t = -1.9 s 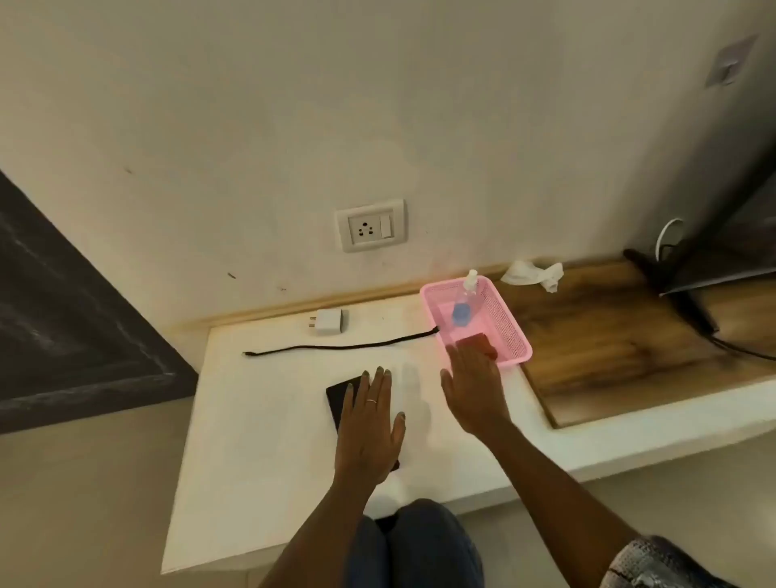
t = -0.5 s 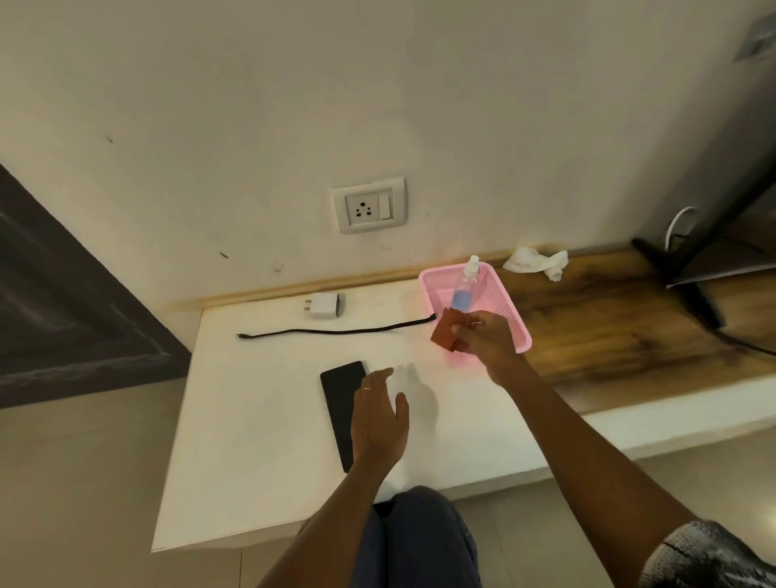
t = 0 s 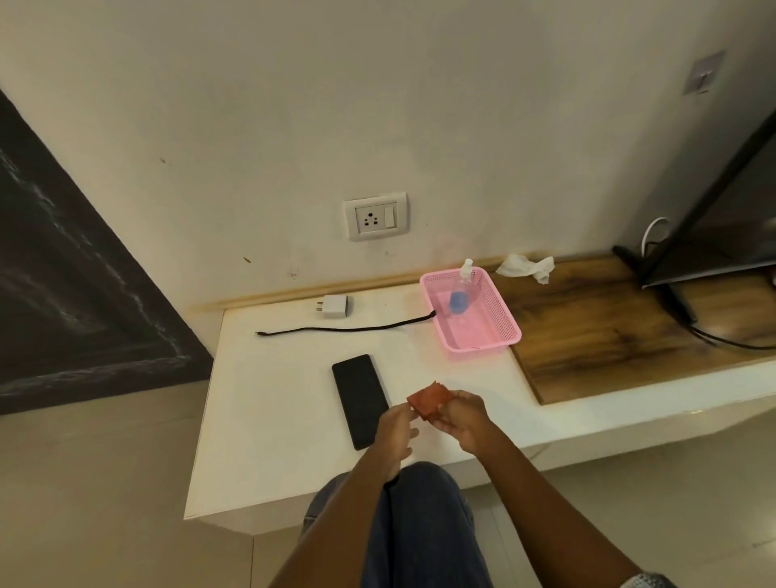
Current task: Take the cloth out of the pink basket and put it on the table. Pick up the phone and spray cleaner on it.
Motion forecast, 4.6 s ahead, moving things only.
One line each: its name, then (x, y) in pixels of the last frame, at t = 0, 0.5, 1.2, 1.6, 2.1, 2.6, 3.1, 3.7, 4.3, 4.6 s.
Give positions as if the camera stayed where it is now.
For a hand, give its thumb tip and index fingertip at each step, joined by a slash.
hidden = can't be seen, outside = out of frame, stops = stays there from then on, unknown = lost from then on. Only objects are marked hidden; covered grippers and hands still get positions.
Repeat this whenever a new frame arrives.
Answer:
small rust-red cloth: (430, 399) (436, 414) stops
black smartphone: (363, 400) (363, 400) (363, 400) (363, 400) (365, 396) (365, 404) (355, 413) (330, 452) (327, 436) (328, 426)
clear spray bottle with blue cleaner: (462, 289) (462, 289) (462, 289) (462, 289) (459, 286) (469, 285) (428, 317) (400, 372) (367, 500) (355, 481)
left hand: (414, 404)/(417, 406) (413, 411)/(412, 407) (393, 395)/(392, 376) (378, 388)/(354, 365) (378, 387)/(327, 380) (379, 393)/(337, 395) (361, 403)/(345, 396) (302, 418)/(356, 409) (265, 397)/(345, 395) (279, 389)/(353, 394)
right hand: (427, 397)/(431, 398) (451, 412)/(451, 421) (466, 341)/(468, 329) (458, 287)/(476, 270) (454, 283)/(470, 259) (463, 280)/(489, 262) (417, 314)/(443, 290) (388, 356)/(417, 315) (322, 445)/(347, 357) (328, 430)/(333, 356)

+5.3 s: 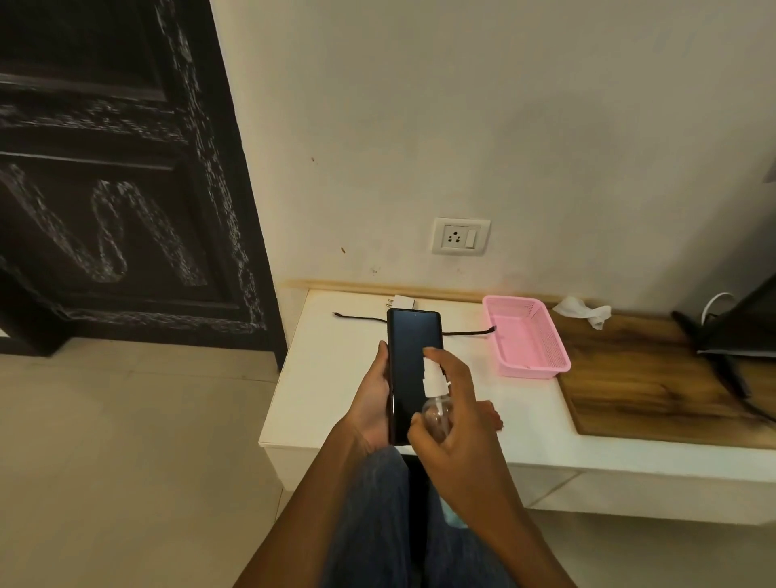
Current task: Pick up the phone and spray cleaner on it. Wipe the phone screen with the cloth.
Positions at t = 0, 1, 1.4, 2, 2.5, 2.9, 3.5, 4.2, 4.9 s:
small rust-red cloth: (493, 417) (493, 417) (493, 417) (493, 417) (493, 417) (476, 415) (484, 393) (426, 348) (414, 365)
black smartphone: (413, 375) (399, 365) (392, 367) (390, 375) (388, 381) (395, 384) (399, 392) (408, 409) (404, 411)
clear spray bottle with blue cleaner: (441, 432) (457, 375) (430, 366) (424, 366) (424, 365) (424, 365) (424, 365) hidden hidden
left hand: (381, 342)/(427, 357) (367, 337)/(416, 342) (362, 342)/(409, 347) (362, 350)/(409, 357) (359, 355)/(407, 360) (367, 359)/(413, 367) (372, 359)/(422, 370) (375, 370)/(428, 386) (371, 370)/(422, 385)
right hand: (409, 413)/(423, 352) (454, 348)/(473, 317) (420, 361)/(434, 351) (413, 368)/(429, 356) (474, 387)/(480, 381) (475, 409)/(492, 401) (487, 382)/(499, 384) (431, 350)/(423, 334) (437, 403)/(419, 369)

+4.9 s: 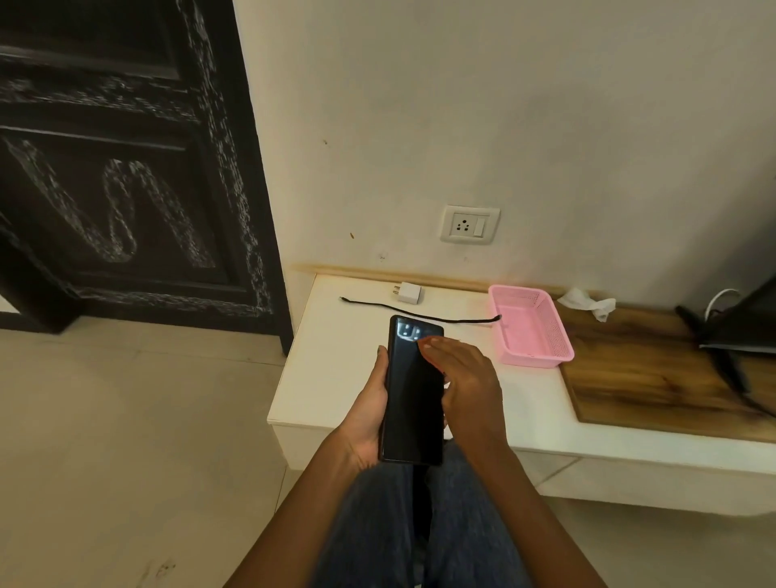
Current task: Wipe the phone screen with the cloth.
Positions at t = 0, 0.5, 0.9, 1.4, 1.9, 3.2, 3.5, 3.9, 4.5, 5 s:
small rust-red cloth: (424, 344) (435, 340) (435, 342) (438, 339) (440, 330) (421, 340) (418, 335) (421, 336) (429, 318) (415, 332)
left hand: (382, 349)/(430, 366) (386, 349)/(439, 369) (389, 350)/(441, 373) (393, 350)/(447, 377) (402, 346)/(446, 367) (392, 347)/(439, 374) (387, 343)/(433, 366) (394, 344)/(440, 370) (402, 343)/(448, 367) (403, 342)/(442, 361)
right hand: (444, 384)/(429, 350) (453, 376)/(441, 341) (454, 379)/(442, 342) (451, 386)/(444, 341) (458, 376)/(441, 334) (453, 388)/(429, 346) (447, 386)/(423, 343) (443, 381)/(427, 343) (450, 368)/(432, 324) (448, 371)/(422, 336)

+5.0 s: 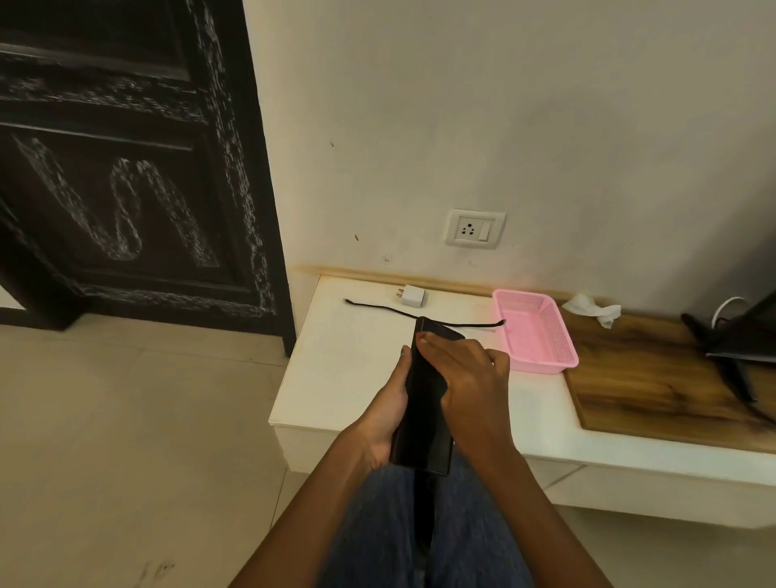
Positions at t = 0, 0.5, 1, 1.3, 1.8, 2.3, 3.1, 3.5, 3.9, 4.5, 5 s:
small rust-red cloth: (422, 337) (425, 330) (417, 340) (413, 337) (403, 352) (417, 339) (431, 336) (421, 348) (417, 360) (428, 334) (415, 346)
black smartphone: (428, 394) (430, 398) (423, 393) (420, 388) (415, 386) (416, 389) (420, 385) (410, 378) (403, 382) (408, 384) (397, 376)
left hand: (407, 346)/(446, 365) (409, 349)/(450, 365) (400, 345)/(442, 362) (395, 342)/(442, 360) (390, 343)/(436, 363) (388, 344)/(436, 365) (391, 342)/(443, 364) (380, 336)/(432, 356) (374, 341)/(421, 361) (373, 340)/(427, 368) (362, 339)/(405, 367)
right hand: (452, 376)/(427, 340) (454, 363)/(429, 332) (435, 360)/(420, 343) (437, 360)/(418, 340) (423, 378)/(409, 358) (444, 382)/(422, 343) (450, 390)/(431, 345) (446, 388)/(425, 356) (461, 387)/(424, 363) (447, 372)/(434, 340) (426, 378)/(421, 353)

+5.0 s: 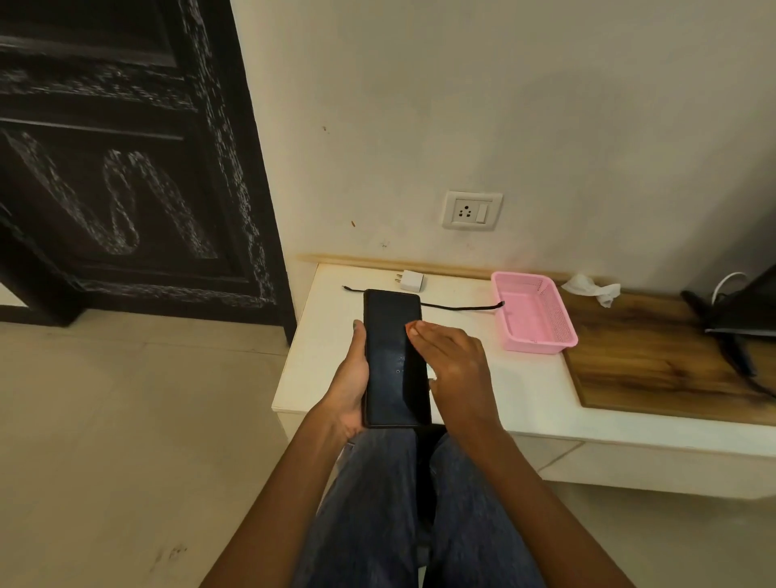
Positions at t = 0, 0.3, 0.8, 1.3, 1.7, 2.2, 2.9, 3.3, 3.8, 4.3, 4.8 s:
small rust-red cloth: (412, 327) (413, 338) (409, 345) (409, 362) (402, 361) (405, 350) (396, 358) (408, 345) (398, 350) (385, 366) (386, 352)
black smartphone: (395, 358) (397, 358) (394, 356) (391, 355) (390, 356) (399, 355) (400, 364) (406, 369) (408, 368) (404, 374) (405, 375)
left hand: (360, 322)/(404, 348) (362, 323)/(410, 350) (359, 321)/(407, 346) (355, 321)/(405, 344) (353, 323)/(398, 345) (366, 317)/(418, 343) (368, 327)/(422, 353) (376, 330)/(426, 354) (382, 328)/(433, 356) (382, 334)/(431, 359) (383, 336)/(428, 356)
right hand: (424, 359)/(418, 334) (447, 363)/(419, 339) (431, 375)/(415, 348) (434, 380)/(417, 361) (426, 381)/(412, 360) (434, 377)/(412, 350) (427, 378)/(407, 358) (443, 378)/(417, 348) (425, 382)/(403, 356) (413, 388)/(391, 366) (411, 377)/(392, 354)

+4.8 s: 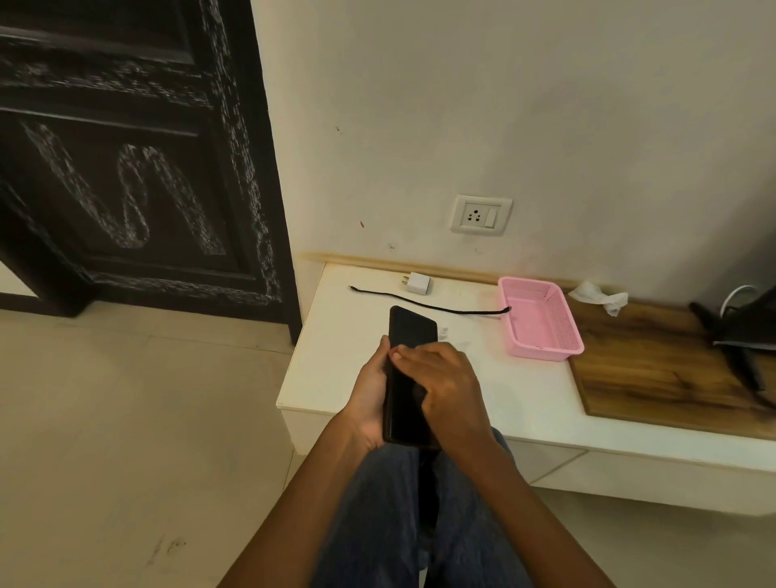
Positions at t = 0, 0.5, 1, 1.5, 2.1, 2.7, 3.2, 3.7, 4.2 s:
small rust-red cloth: (394, 353) (393, 353) (379, 381) (393, 369) (377, 385) (393, 371) (371, 399) (376, 390) (366, 404)
black smartphone: (412, 376) (409, 373) (397, 370) (401, 371) (396, 366) (400, 367) (393, 362) (393, 364) (386, 359)
left hand: (391, 337)/(435, 358) (385, 334)/(431, 357) (372, 333)/(425, 359) (377, 333)/(427, 362) (368, 331)/(423, 354) (371, 330)/(428, 357) (363, 329)/(418, 348) (362, 330)/(418, 350) (355, 328)/(407, 343)
right hand: (417, 378)/(400, 355) (413, 376)/(396, 357) (399, 405)/(382, 383) (416, 398)/(399, 373) (398, 416)/(381, 389) (411, 404)/(397, 375) (390, 421)/(376, 400) (394, 407)/(380, 388) (387, 418)/(370, 402)

